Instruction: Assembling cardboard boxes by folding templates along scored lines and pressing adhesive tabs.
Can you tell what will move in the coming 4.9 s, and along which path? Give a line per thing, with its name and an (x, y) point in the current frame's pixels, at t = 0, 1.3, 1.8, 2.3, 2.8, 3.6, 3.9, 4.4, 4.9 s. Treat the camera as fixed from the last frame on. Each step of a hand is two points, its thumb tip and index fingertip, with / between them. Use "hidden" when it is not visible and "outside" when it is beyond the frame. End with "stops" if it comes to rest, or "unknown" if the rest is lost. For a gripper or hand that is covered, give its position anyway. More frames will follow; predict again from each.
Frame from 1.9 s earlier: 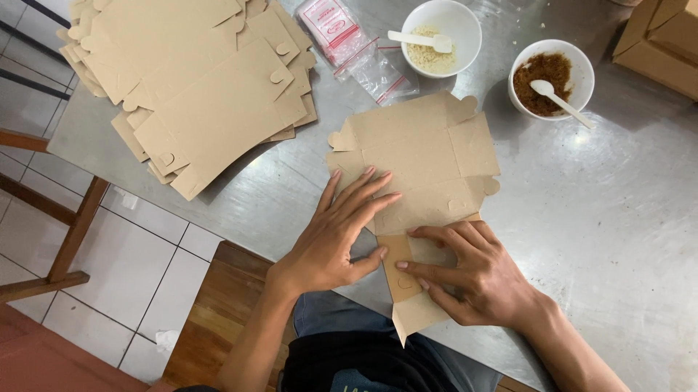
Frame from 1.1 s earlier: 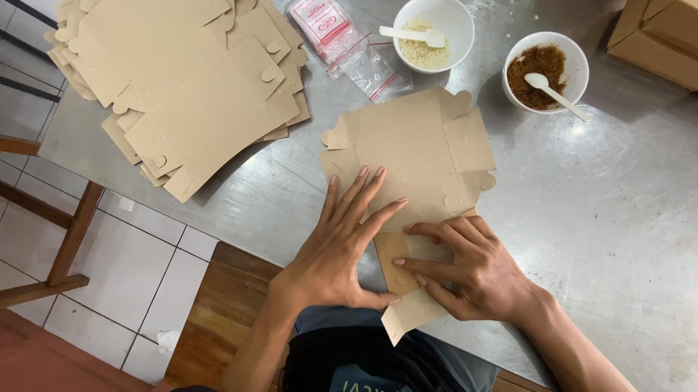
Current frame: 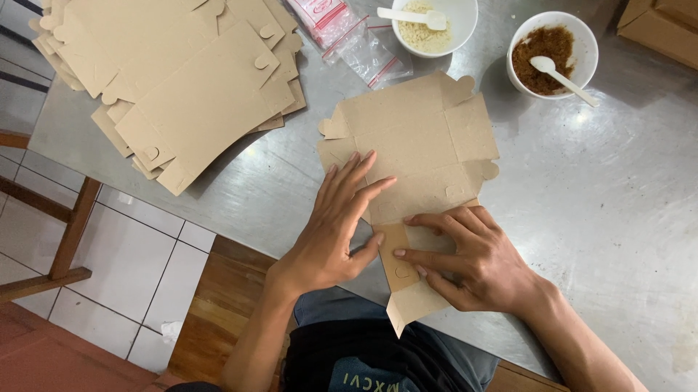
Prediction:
brown cardboard box template: (417, 189) (414, 192) (415, 193) (414, 193) (416, 199) (443, 220) (495, 257) (452, 253) (449, 249)
left hand: (383, 232)/(395, 181) (383, 248)/(401, 185) (384, 240)/(401, 187) (398, 275)/(404, 186) (397, 292)/(406, 235) (389, 276)/(379, 277) (352, 242)/(328, 236) (394, 193)/(373, 161) (483, 190)/(466, 179)
right hand: (418, 264)/(396, 253) (418, 266)/(398, 254) (418, 264)/(397, 254) (419, 264)/(399, 256) (450, 244)/(431, 238) (583, 218)/(530, 219) (626, 307)/(585, 264) (533, 222)/(549, 233) (532, 194)/(517, 223)

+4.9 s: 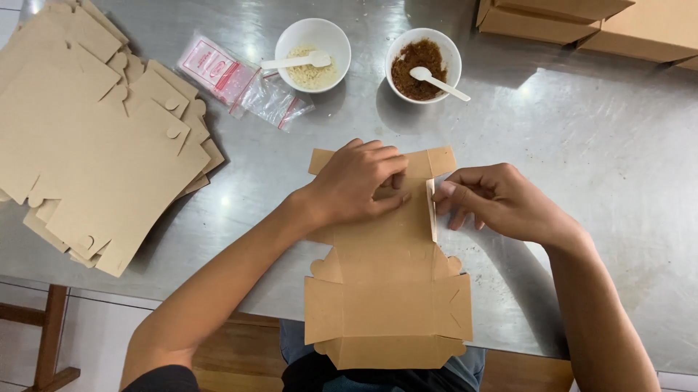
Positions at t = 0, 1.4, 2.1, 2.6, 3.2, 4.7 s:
left hand: (405, 194)/(386, 188) (410, 214)/(412, 186) (411, 216)/(413, 186) (412, 214)/(414, 186) (410, 215)/(414, 186) (400, 216)/(408, 185)
right hand: (441, 188)/(439, 216) (431, 233)/(425, 165) (429, 206)/(424, 151) (438, 187)/(432, 148) (433, 227)/(429, 148) (430, 224)/(426, 149)

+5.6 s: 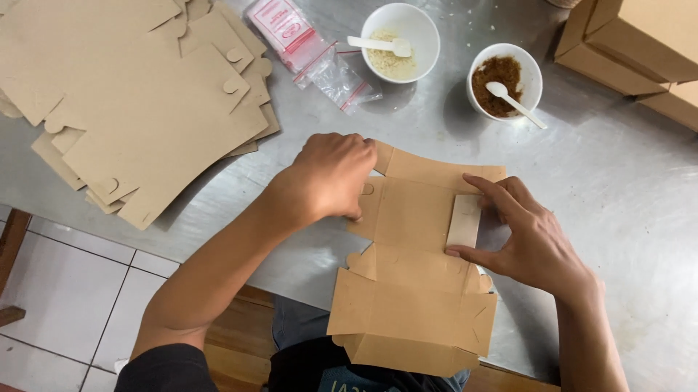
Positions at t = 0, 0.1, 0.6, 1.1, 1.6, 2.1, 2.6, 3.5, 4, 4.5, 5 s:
brown cardboard box template: (417, 259) (414, 261) (403, 252) (409, 254) (419, 254) stops
left hand: (349, 220)/(355, 174) (351, 219)/(357, 170) (366, 197)/(375, 170) (395, 187)/(393, 163) (377, 191)/(388, 158) (376, 193)/(382, 152) (374, 219)/(389, 167) (383, 171)/(384, 151) (377, 197)/(386, 160) (372, 227)/(396, 159) (371, 198)/(396, 140)
right hand: (454, 255)/(468, 179) (436, 245)/(450, 183) (411, 200)/(402, 184) (408, 196)/(402, 169) (413, 201)/(403, 196) stops

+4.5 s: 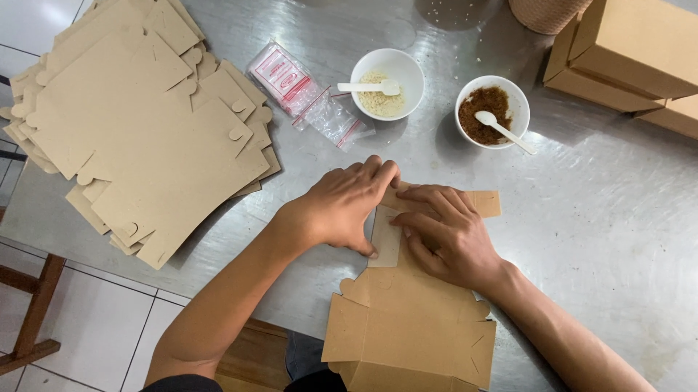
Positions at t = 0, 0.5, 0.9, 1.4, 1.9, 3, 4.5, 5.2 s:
brown cardboard box template: (416, 285) (415, 287) (416, 287) (414, 287) (414, 285) (414, 285) (417, 291) (484, 342)
left hand: (370, 257)/(390, 191) (368, 229)/(388, 173) (374, 207)/(385, 172) (368, 245)/(391, 184) (366, 259)/(394, 190) (372, 218)/(385, 181) (380, 237)/(355, 233) (379, 364)/outside
right hand: (407, 229)/(399, 223) (408, 228)/(400, 224) (409, 228)/(400, 225) (408, 228)/(400, 226) (407, 225)/(398, 224) (407, 227)/(400, 225) (489, 255)/(499, 270) (606, 274)/(613, 273)

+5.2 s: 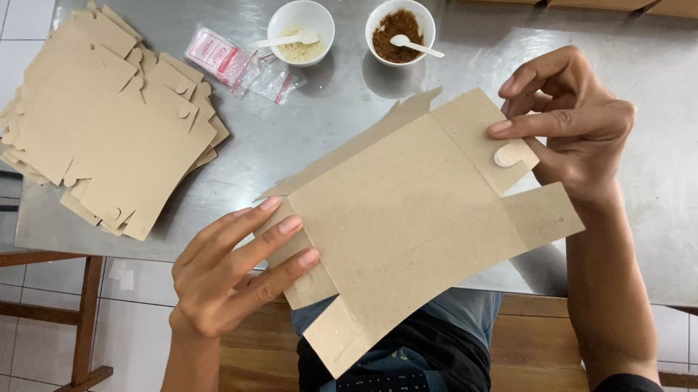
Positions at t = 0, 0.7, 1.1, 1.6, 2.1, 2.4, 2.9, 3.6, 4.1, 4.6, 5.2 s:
brown cardboard box template: (393, 207) (366, 172) stops
left hand: (306, 242)/(315, 252) (384, 194)/(363, 182) (406, 175)/(374, 160) (407, 169)/(372, 156) (408, 170)/(372, 157) (407, 171)/(373, 158) (404, 170)/(379, 160) (407, 171)/(373, 157) stops
right hand: (496, 130)/(498, 125) (443, 168)/(426, 142) (424, 172)/(421, 160) (428, 179)/(431, 162) (446, 202)/(435, 168) (427, 185)/(433, 168) (425, 172)/(433, 158) (443, 202)/(437, 164) (432, 190)/(435, 166) (413, 160)/(432, 160) (439, 203)/(423, 165)

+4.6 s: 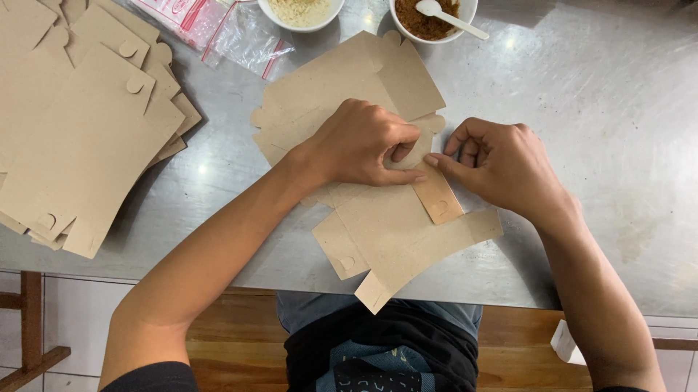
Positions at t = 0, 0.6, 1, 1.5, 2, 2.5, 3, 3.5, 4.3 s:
left hand: (423, 175)/(385, 156) (423, 175)/(385, 155) (421, 174)/(386, 155) (420, 176)/(392, 156) (401, 181)/(387, 158) (356, 277)/(316, 224) (355, 277)/(317, 224) (360, 280)/(322, 234) (357, 223)/(367, 184)
right hand: (432, 161)/(453, 162) (459, 213)/(441, 167) (440, 187)/(443, 166) (429, 158)/(447, 157) (455, 196)/(442, 167) (424, 186)/(399, 183) (413, 190)/(392, 187) (412, 189)/(391, 185) (370, 215)/(386, 189)

